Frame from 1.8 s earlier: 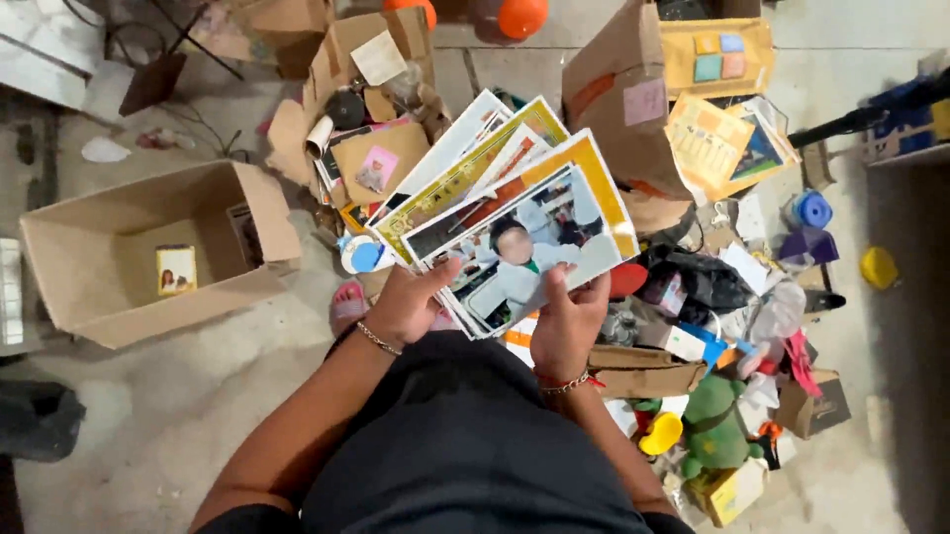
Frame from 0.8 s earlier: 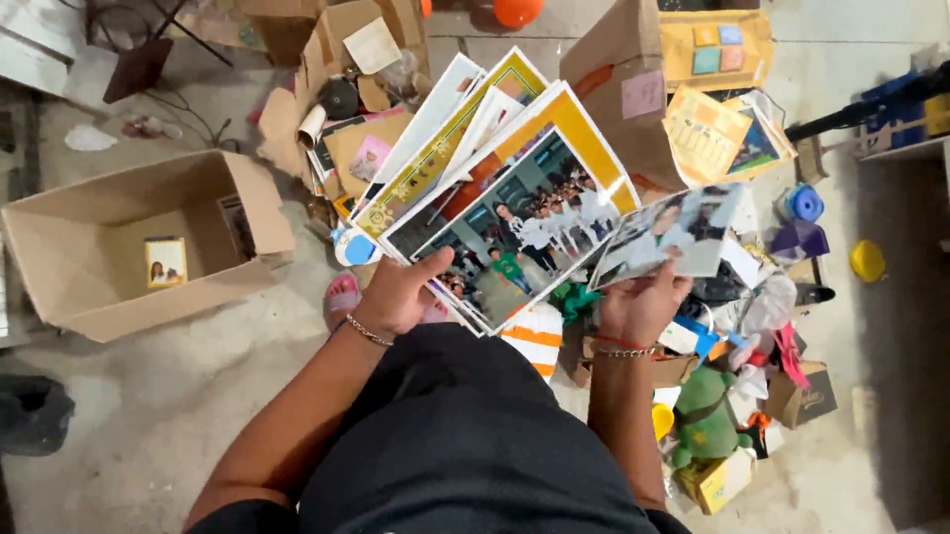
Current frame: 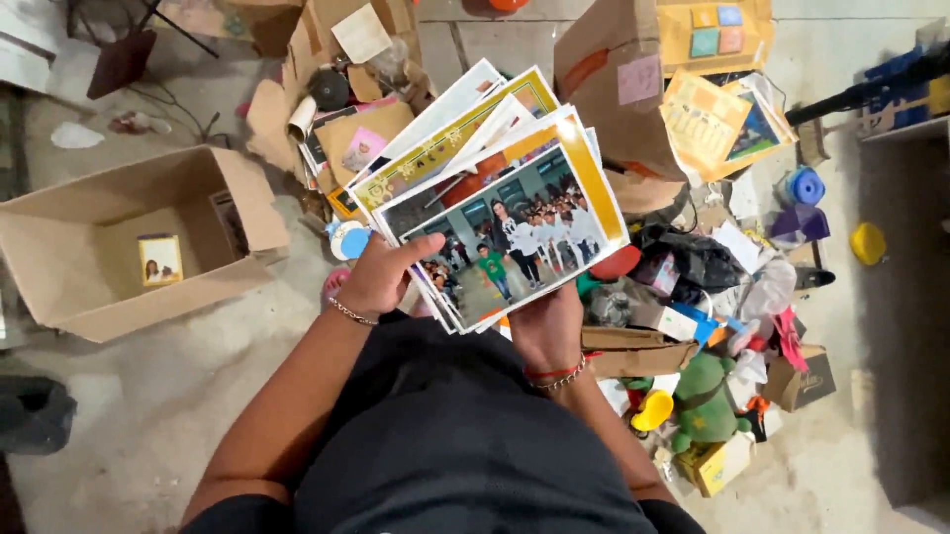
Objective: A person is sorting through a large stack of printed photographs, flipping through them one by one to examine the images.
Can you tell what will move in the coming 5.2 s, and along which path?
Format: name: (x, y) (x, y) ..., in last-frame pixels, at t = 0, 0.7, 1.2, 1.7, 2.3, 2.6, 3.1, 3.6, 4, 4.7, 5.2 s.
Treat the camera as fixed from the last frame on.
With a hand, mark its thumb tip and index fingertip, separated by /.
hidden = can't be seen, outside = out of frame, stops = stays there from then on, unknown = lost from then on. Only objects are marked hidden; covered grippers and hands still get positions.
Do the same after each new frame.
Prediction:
stack of photographs: (487, 200) (472, 185) (472, 189) (467, 189) (464, 185) (464, 187) (464, 187) (461, 192) (459, 195) (460, 189) (465, 181)
photo of children's parade: (508, 237) (490, 234) (494, 244) (488, 244) (487, 241) (487, 241) (486, 242) (484, 246) (483, 249) (486, 250) (491, 244)
large yellow photo of woman and boy: (502, 211) (490, 205) (489, 215) (483, 214) (481, 210) (482, 210) (479, 212) (477, 215) (474, 219) (476, 210) (482, 201)
left hand: (434, 231)/(413, 233) (426, 246)/(403, 208) (423, 217)/(404, 191) (405, 200)/(398, 183) (410, 205)/(397, 185) (414, 212)/(397, 201) (418, 207)/(394, 189) (422, 211)/(398, 189) (423, 203)/(399, 188) (421, 205)/(395, 189) (417, 208)/(396, 203)
right hand: (564, 245)/(534, 229) (594, 270)/(548, 236) (530, 283)/(547, 262) (531, 283)/(539, 266) (529, 275)/(536, 258) (527, 274)/(534, 256) (528, 275)/(535, 258) (526, 276)/(535, 255) (528, 279)/(537, 258) (540, 285)/(545, 267) (544, 284)/(542, 274)

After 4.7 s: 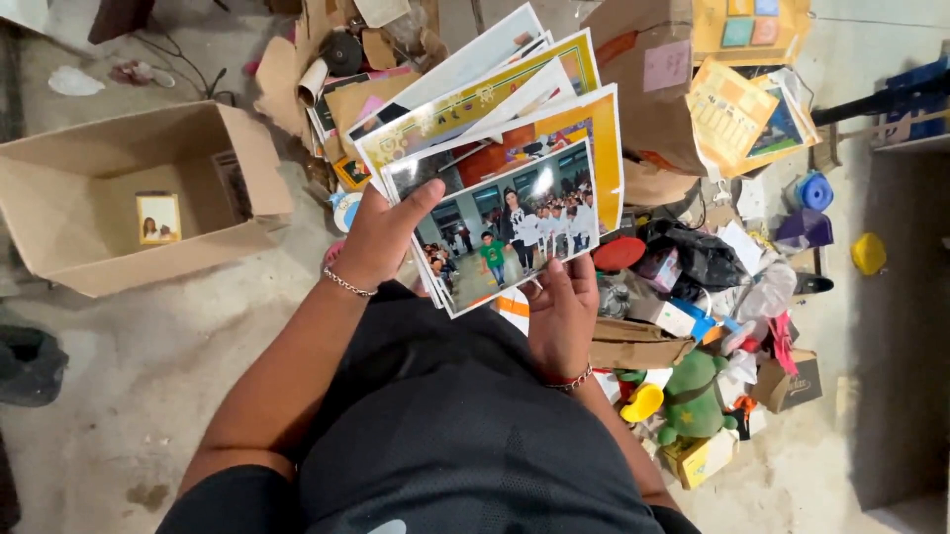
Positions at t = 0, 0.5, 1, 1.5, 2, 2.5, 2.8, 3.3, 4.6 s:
stack of photographs: (487, 163) (491, 156) (493, 143) (492, 144) (484, 148) (504, 150) (508, 149) (503, 159) (381, 111)
photo of children's parade: (508, 228) (512, 224) (526, 222) (546, 212) (547, 204) (672, 215) hidden hidden hidden
photo of toddler by wooden furniture: hidden hidden hidden hidden hidden (538, 198) (536, 191) (544, 200) (579, 213)
large yellow photo of woman and boy: (505, 185) (508, 177) (512, 159) (510, 159) (503, 155) (523, 157) (523, 156) (522, 164) (410, 128)
left hand: (450, 175)/(420, 158) (443, 179)/(417, 173) (446, 174)/(429, 156) (453, 179)/(441, 153) (470, 227)/(458, 189) (455, 220)/(446, 186) (448, 223)/(436, 188) (455, 249)/(434, 214) (341, 202)/(347, 162)
right hand: (557, 270)/(563, 251) (561, 268)/(560, 259) (560, 267)/(563, 252) (566, 254)/(572, 242) (567, 240)/(575, 230) (674, 242)/(690, 233) (582, 218)/(596, 196) (616, 187)/(549, 188) (588, 240)/(609, 230)

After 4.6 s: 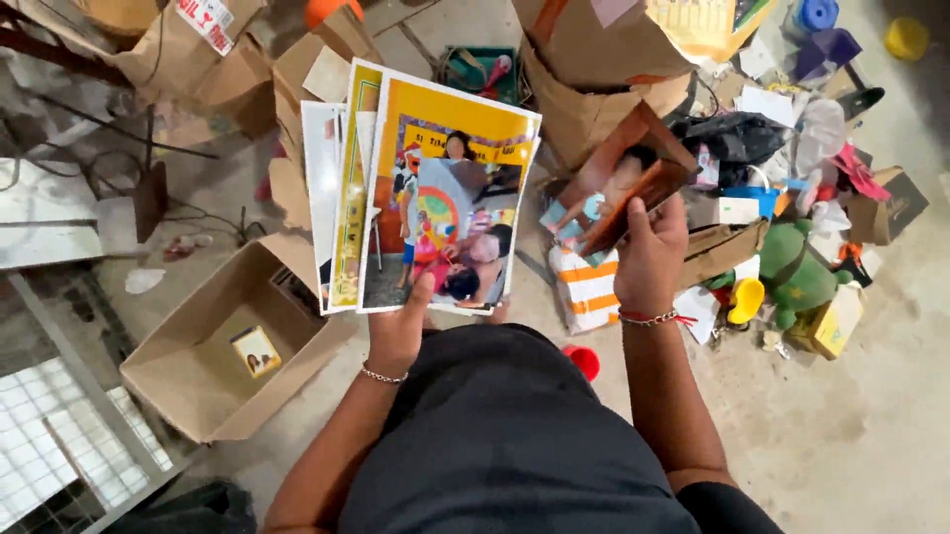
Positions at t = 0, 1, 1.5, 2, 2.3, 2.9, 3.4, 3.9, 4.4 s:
stack of photographs: (423, 193) (443, 151) (550, 47) (491, 59) (490, 60) (548, 5) (535, 7) (507, 39) (538, 18)
photo of toddler by wooden furniture: (619, 181) (543, 190) (672, 52) outside outside outside outside hidden hidden
photo of child with colorful toy: (465, 234) (480, 194) (605, 73) (546, 68) (544, 65) (615, 15) outside outside outside
photo of boy in blue trousers: hidden hidden hidden hidden hidden hidden (599, 27) (581, 34) (606, 27)
large yellow photo of woman and boy: (451, 193) (469, 154) (578, 47) (515, 57) (506, 56) outside outside (535, 20) (574, 0)
left hand: (430, 279)/(416, 246) (441, 239)/(430, 203) (569, 125)/(548, 99) (546, 110)/(495, 106) (546, 101)/(489, 102) (598, 72)/(556, 59) (579, 81)/(537, 66) (562, 104)/(518, 92) (592, 92)/(543, 77)
right hand: (638, 198)/(651, 180) (501, 221)/(527, 195) (648, 76)/(638, 95) outside (713, 3)/outside (638, 33)/(644, 19) outside (716, 20)/(740, 20) (632, 30)/(636, 35)

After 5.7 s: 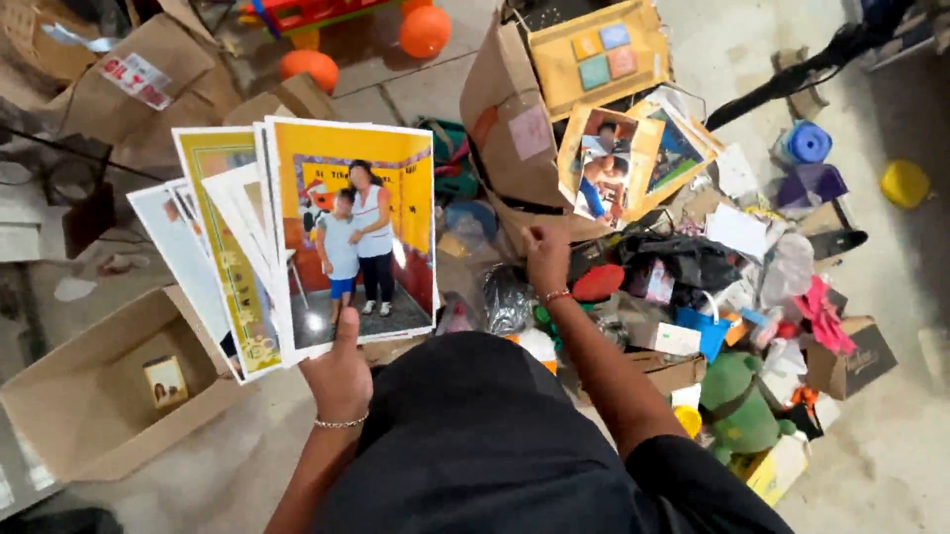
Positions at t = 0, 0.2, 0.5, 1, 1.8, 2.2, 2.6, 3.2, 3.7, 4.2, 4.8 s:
stack of photographs: (297, 245) (322, 239) (345, 242) (304, 255) (331, 246) (347, 243) (365, 270) (347, 297) (361, 293) (356, 303) (355, 304)
large yellow photo of woman and boy: (353, 233) (379, 227) (394, 230) (499, 136) hidden hidden hidden hidden hidden hidden hidden
class photo of children in green: hidden hidden hidden (361, 266) (381, 261) (388, 258) (391, 283) (368, 306) (381, 305) (381, 304) (388, 296)
left hand: (351, 302)/(312, 277) (370, 314)/(334, 290) (384, 313)/(360, 294) (358, 335)/(320, 306) (378, 333)/(334, 306) (381, 362)/(328, 320) (326, 358)/(307, 301) (360, 341)/(351, 297) (393, 361)/(363, 316) (398, 366)/(359, 317) (389, 364)/(365, 324)
right hand: (522, 231)/(527, 228) (468, 249)/(448, 238) (430, 257)/(440, 220) (532, 184)/(538, 168) (401, 292)/(421, 212) (416, 274)/(421, 196) (428, 296)/(395, 227) (389, 301)/(352, 235) (403, 268)/(372, 200) (432, 286)/(433, 242) (454, 234)/(450, 232)

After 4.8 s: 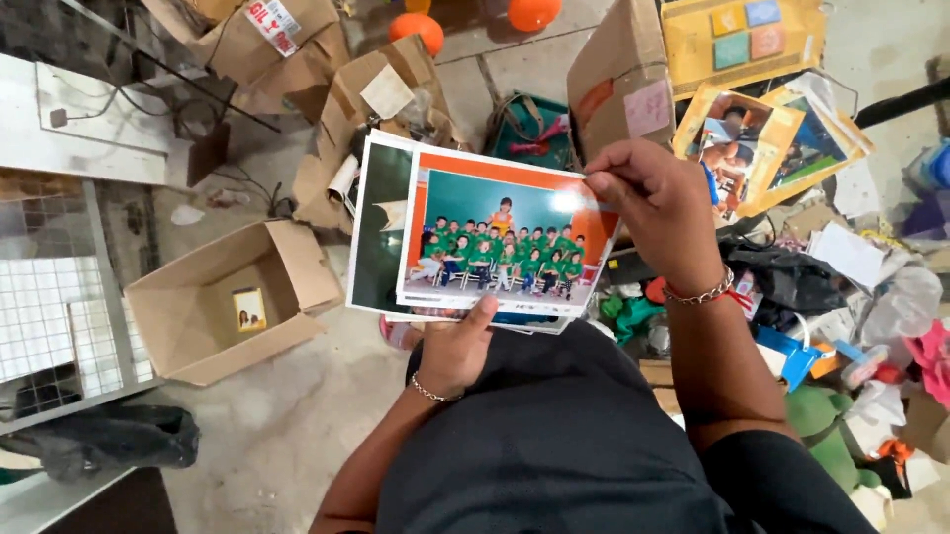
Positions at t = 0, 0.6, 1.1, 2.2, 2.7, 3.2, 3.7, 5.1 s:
left hand: (490, 304)/(471, 262) (491, 294)/(471, 251) (478, 301)/(458, 266) (472, 299)/(444, 261) (472, 322)/(451, 293) (480, 318)/(467, 305) (481, 315)/(466, 302) (478, 312)/(453, 277)
right hand: (599, 169)/(593, 168) (577, 203)/(593, 181) (576, 196)/(590, 200) (584, 184)/(575, 169) (592, 187)/(581, 174) (595, 190)/(582, 178) (597, 192)/(587, 178) (594, 185)/(586, 170)

